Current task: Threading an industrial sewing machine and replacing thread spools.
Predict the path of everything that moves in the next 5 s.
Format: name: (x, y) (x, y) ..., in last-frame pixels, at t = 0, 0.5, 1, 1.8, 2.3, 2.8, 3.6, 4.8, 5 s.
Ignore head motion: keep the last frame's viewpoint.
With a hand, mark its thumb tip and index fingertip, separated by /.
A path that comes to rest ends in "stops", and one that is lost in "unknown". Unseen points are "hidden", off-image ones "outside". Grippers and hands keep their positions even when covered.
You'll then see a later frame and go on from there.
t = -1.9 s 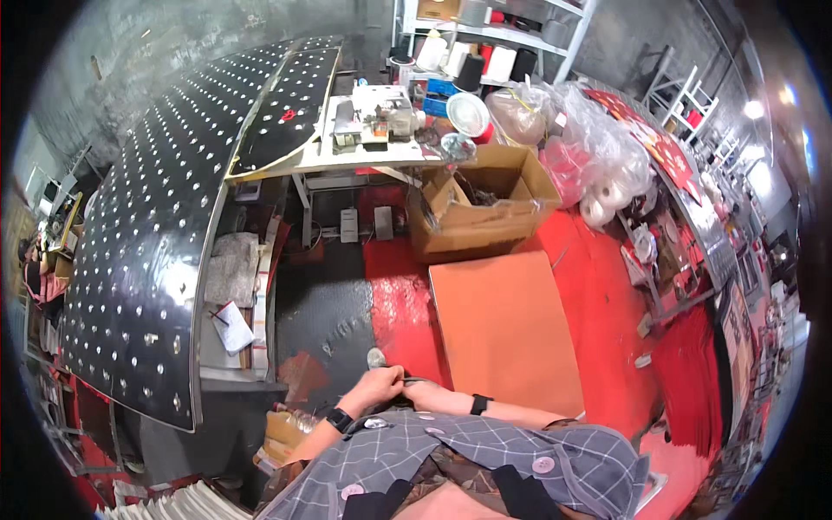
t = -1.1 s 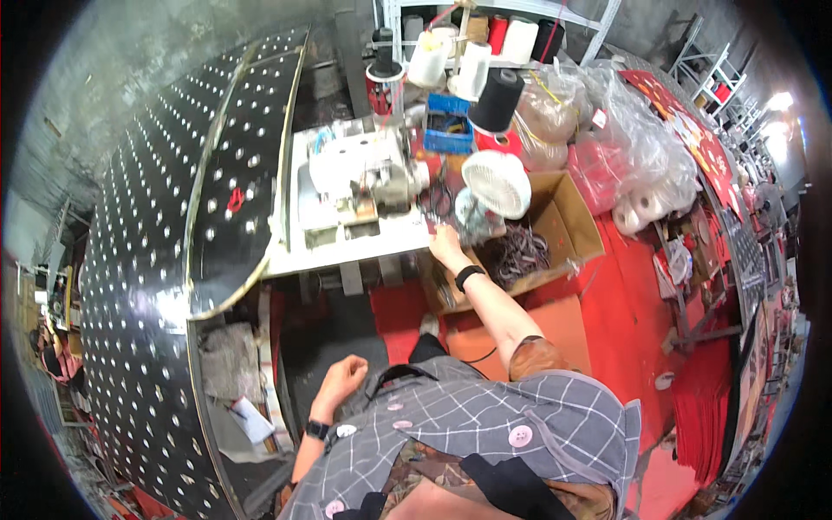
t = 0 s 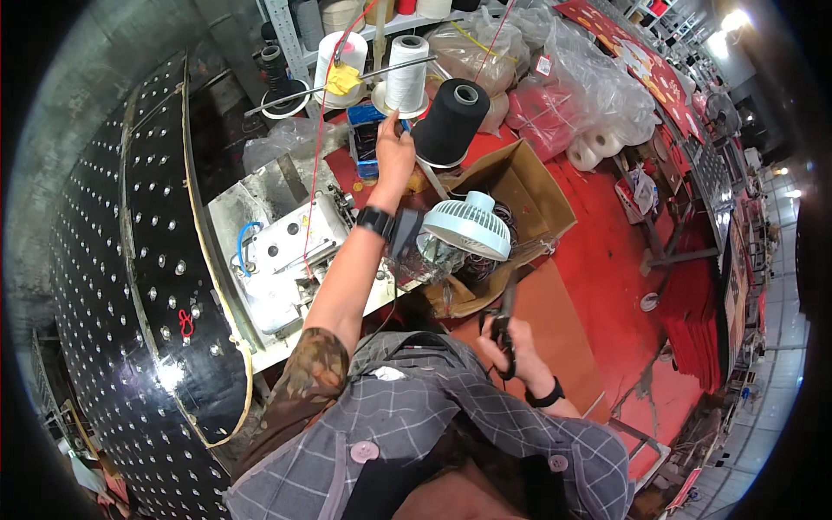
large black-handled scissors: (502, 325) (544, 199) (484, 184) (490, 169) (511, 117) (511, 115) (447, 112) (441, 109) (441, 115)
left hand: (402, 122)/(397, 111) (356, 128)/(367, 132) (380, 160)/(387, 166) (377, 164)/(384, 169) (373, 158)/(379, 165) (370, 160)/(376, 168) (365, 154)/(370, 161) stops
right hand: (479, 341)/(488, 331) (526, 225)/(530, 214) (520, 185)/(478, 225) (521, 165)/(469, 197) (500, 137)/(528, 133) (499, 133)/(518, 116) (467, 131)/(471, 101) stops

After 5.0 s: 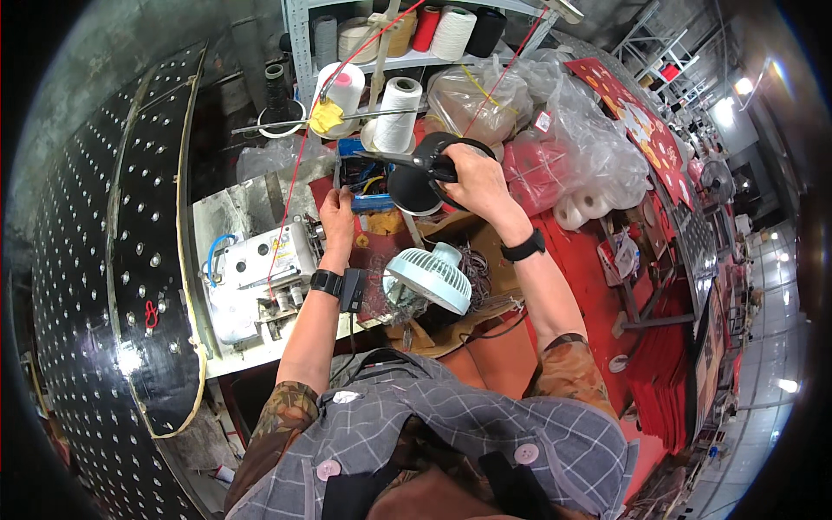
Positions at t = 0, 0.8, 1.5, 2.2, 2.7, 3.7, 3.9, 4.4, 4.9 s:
large black-handled scissors: (421, 162) (629, 254) (573, 302) (563, 298) (561, 302) (557, 281) (503, 304) (372, 244) (401, 269)
black thread spool: (420, 179) (611, 243) (559, 287) (554, 287) (553, 292) (536, 248) (470, 246) (370, 231) (385, 234)
left hand: (345, 186)/(351, 195) (365, 188)/(370, 198) (523, 24)/(514, 6) (526, 16)/(526, 23) (497, 7)/(500, 20) (428, 45)/(438, 32) (439, 41)/(449, 30) (441, 38)/(458, 40) (445, 33)/(461, 35)
right hand: (442, 180)/(449, 155) (627, 269)/(643, 261) (571, 311)/(583, 302) (563, 307)/(575, 299) (561, 312)/(575, 302) (545, 287)/(566, 272) (512, 298)/(518, 273) (401, 248)/(391, 227) (434, 263)/(422, 242)

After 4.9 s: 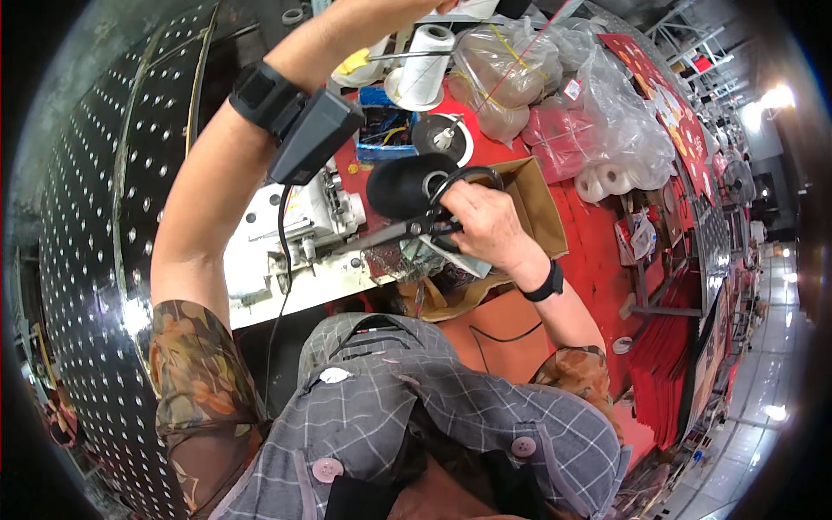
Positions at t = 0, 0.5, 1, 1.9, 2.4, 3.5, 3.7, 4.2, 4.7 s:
large black-handled scissors: (422, 226) (573, 229) (575, 232) (582, 241) (590, 198) (499, 12) (493, 3) (511, 76) (440, 185)
black thread spool: (408, 187) (536, 191) (547, 206) (553, 215) (562, 178) (456, 29) (447, 26) (426, 62) (426, 62)
white thread spool: (425, 65) (425, 65) (425, 65) (425, 65) (425, 65) (380, 88) (379, 94) (400, 111) (394, 107)
left hand: outside (398, 133)/(410, 128) (396, 120)/(422, 123) (504, 110)/(507, 99) (392, 117)/(391, 86) (395, 94)/(334, 74) (391, 98)/(329, 82) (406, 115)/(353, 92) (402, 111)/(344, 85)
right hand: (457, 222)/(447, 199) (569, 237)/(583, 216) (569, 238)/(583, 225) (570, 248)/(589, 239) (582, 209)/(597, 198) (486, 30)/(505, 13) (482, 17)/outside (501, 88)/(509, 85) (460, 189)/(449, 178)

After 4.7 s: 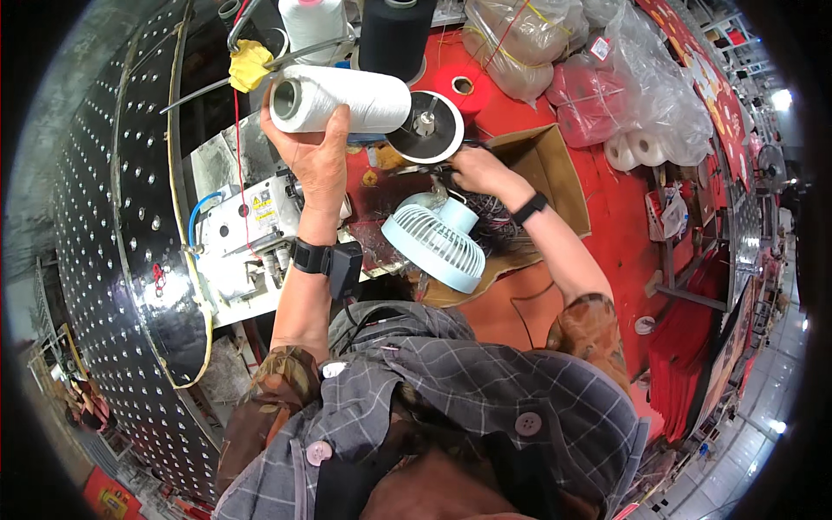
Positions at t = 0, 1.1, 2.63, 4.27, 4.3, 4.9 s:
large black-handled scissors: (435, 169) (415, 185) stops
white thread spool: (341, 101) (336, 112) (343, 99) (438, 106) stops
left hand: (347, 108)/(275, 87) (325, 118)/(270, 98) (324, 105)/(275, 85) (422, 163)/(438, 152) (424, 162)/(445, 153) (436, 178)/(442, 174)
right hand: (459, 173)/(446, 160) (405, 112)/(406, 96) (666, 2)/outside (550, 232)/(548, 233) (549, 231)/(547, 232) (537, 226)/(533, 229)

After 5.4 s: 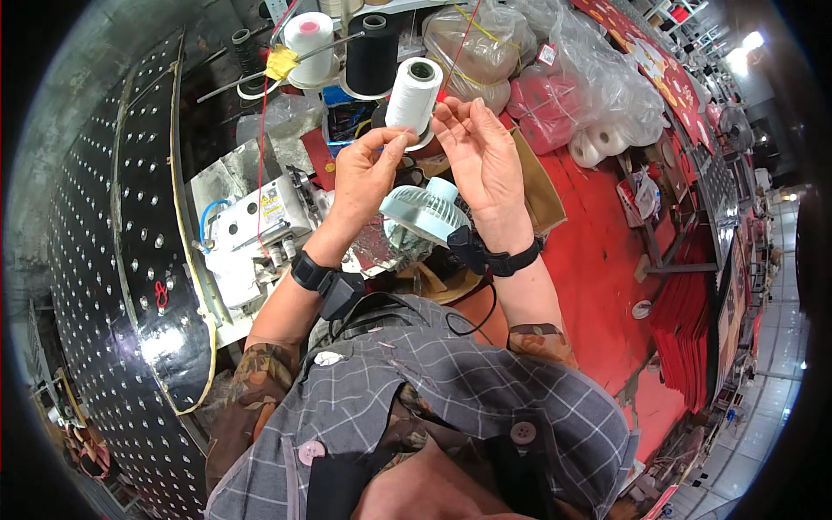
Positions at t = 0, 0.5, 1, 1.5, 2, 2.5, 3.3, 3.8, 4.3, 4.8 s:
left hand: (408, 138)/(419, 142) (386, 125)/(400, 118) (405, 136)/(416, 130) (391, 144)/(404, 143) (415, 150)/(425, 143) (405, 145)/(421, 137) (402, 171)/(409, 164) (403, 161)/(412, 157) (400, 163)/(404, 159) (408, 169)/(408, 165)
right hand: (482, 104)/(466, 102) (514, 127)/(500, 130) (415, 156)/(415, 120) (440, 150)/(436, 148) (432, 157)/(432, 153) (432, 159)/(428, 155) (426, 168)/(422, 172) (420, 176)/(417, 173) (434, 175)/(433, 172) (427, 170)/(428, 167)

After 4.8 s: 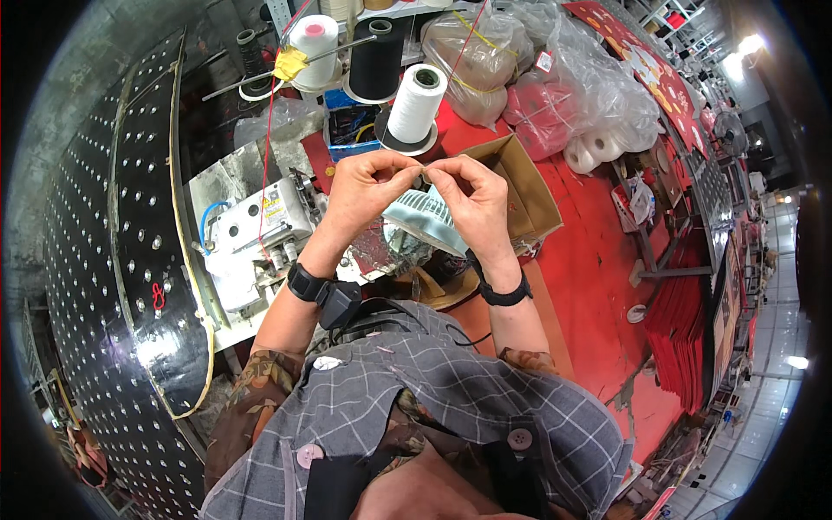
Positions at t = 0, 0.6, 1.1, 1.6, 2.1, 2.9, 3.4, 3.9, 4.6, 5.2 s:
left hand: (414, 173)/(414, 169) (412, 175)/(412, 170) (411, 173)/(408, 175) (408, 171)/(405, 176) (410, 169)/(414, 173) (411, 180)/(418, 175) (410, 172)/(414, 173) (409, 174)/(411, 178) (424, 179)/(433, 175) (429, 121)/(430, 93)
right hand: (433, 174)/(435, 171) (430, 170)/(433, 171) (429, 166)/(434, 165) (429, 167)/(435, 168) (430, 166)/(430, 184) (425, 168)/(432, 185) (432, 156)/(430, 182) (463, 144)/(452, 150) (450, 143)/(451, 151) (497, 68)/(501, 68)

